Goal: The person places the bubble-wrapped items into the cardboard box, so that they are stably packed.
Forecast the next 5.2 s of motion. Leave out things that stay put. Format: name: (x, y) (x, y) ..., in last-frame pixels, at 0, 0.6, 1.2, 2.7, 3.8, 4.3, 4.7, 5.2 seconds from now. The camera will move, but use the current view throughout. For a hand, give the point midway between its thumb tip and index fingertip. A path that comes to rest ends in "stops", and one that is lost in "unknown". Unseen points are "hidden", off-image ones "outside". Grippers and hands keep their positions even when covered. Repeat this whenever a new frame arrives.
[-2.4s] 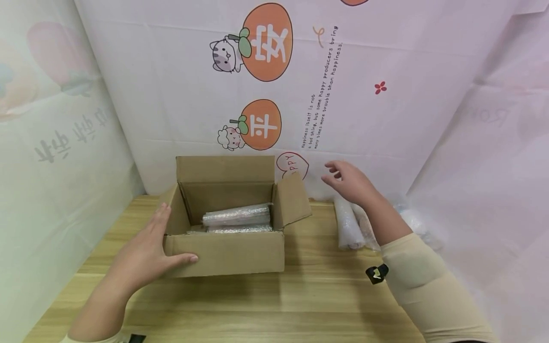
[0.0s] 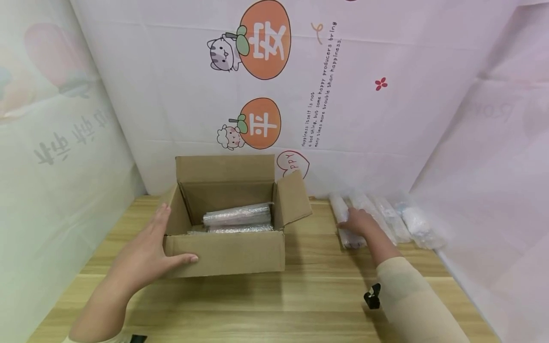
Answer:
bubble-wrapped white cylindrical roll: (346, 222) (343, 206) (336, 184) (249, 179) (227, 221) (227, 213) (227, 213) (231, 221)
right hand: (349, 218) (346, 202) (342, 181) (261, 178) (238, 218) (239, 210) (239, 211) (243, 217)

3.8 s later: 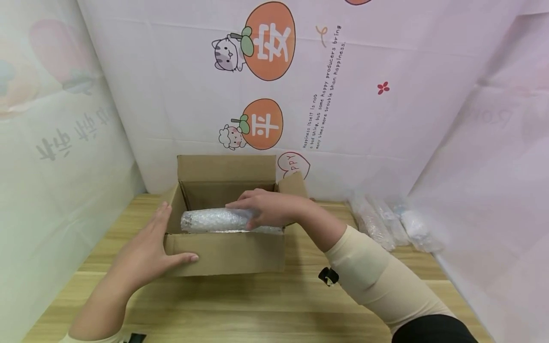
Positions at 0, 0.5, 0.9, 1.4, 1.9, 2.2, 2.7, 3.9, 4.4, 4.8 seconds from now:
right hand: (241, 219) (242, 210) (241, 211) (246, 218) (267, 185) (302, 158) (342, 159) (371, 214) (373, 224) (374, 224)

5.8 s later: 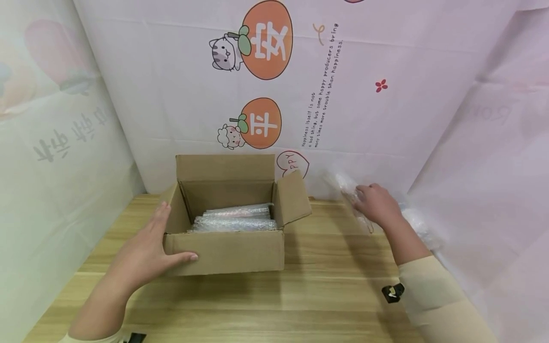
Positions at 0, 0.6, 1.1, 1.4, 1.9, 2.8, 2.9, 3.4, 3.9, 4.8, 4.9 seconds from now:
bubble-wrapped tan item: (352, 198) (330, 167) (289, 144) (261, 148) (236, 156) (224, 194) (226, 199) (227, 207) stops
right hand: (360, 195) (343, 168) (310, 154) (285, 158) (259, 163) (242, 192) (242, 195) (243, 202) (254, 185) (311, 159) (320, 159)

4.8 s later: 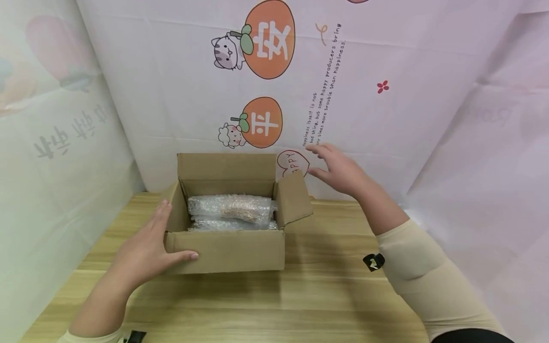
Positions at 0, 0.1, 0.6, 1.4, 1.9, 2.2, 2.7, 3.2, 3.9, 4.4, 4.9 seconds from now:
slim bubble-wrapped item with pink spot: (387, 220) (387, 220) (387, 220) (387, 219) (387, 218) (388, 218) (385, 218) (376, 211) (343, 175) (305, 156) (258, 166)
right hand: (312, 159) (321, 159) (362, 175) (388, 211) (389, 223) (392, 224) (394, 226) (384, 214) (358, 182) (324, 167) (281, 174)

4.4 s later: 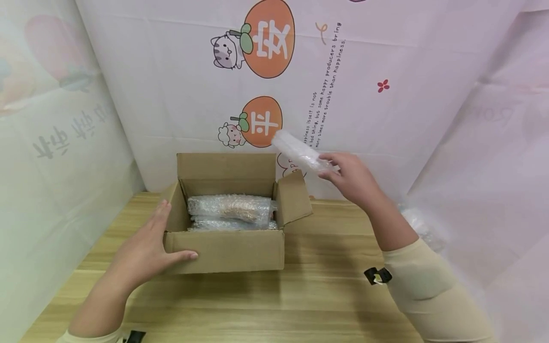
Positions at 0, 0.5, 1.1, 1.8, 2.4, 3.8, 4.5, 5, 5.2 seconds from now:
slim bubble-wrapped item with pink spot: (305, 155) (258, 165) (230, 211) (227, 221) (230, 221) stops
right hand: (324, 167) (281, 173) (249, 213) (247, 220) (253, 210) (378, 192) (412, 220) (424, 227) (427, 227)

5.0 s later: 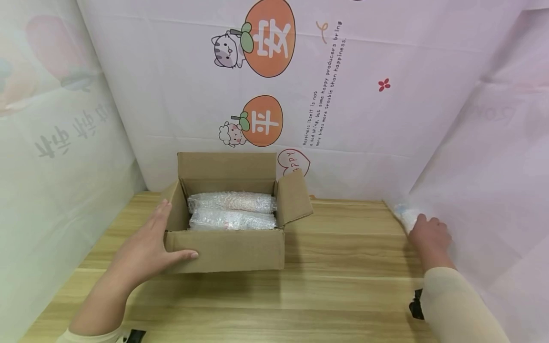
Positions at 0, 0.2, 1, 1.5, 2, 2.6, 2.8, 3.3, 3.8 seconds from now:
bubble-wrapped white and blue item: (412, 220) (412, 221) (396, 213) (372, 200) (347, 185) (318, 160) (300, 153) (254, 162) (230, 192)
right hand: (425, 227) (428, 227) (411, 216) (391, 205) (372, 191) (349, 169) (334, 163) (288, 165) (259, 188)

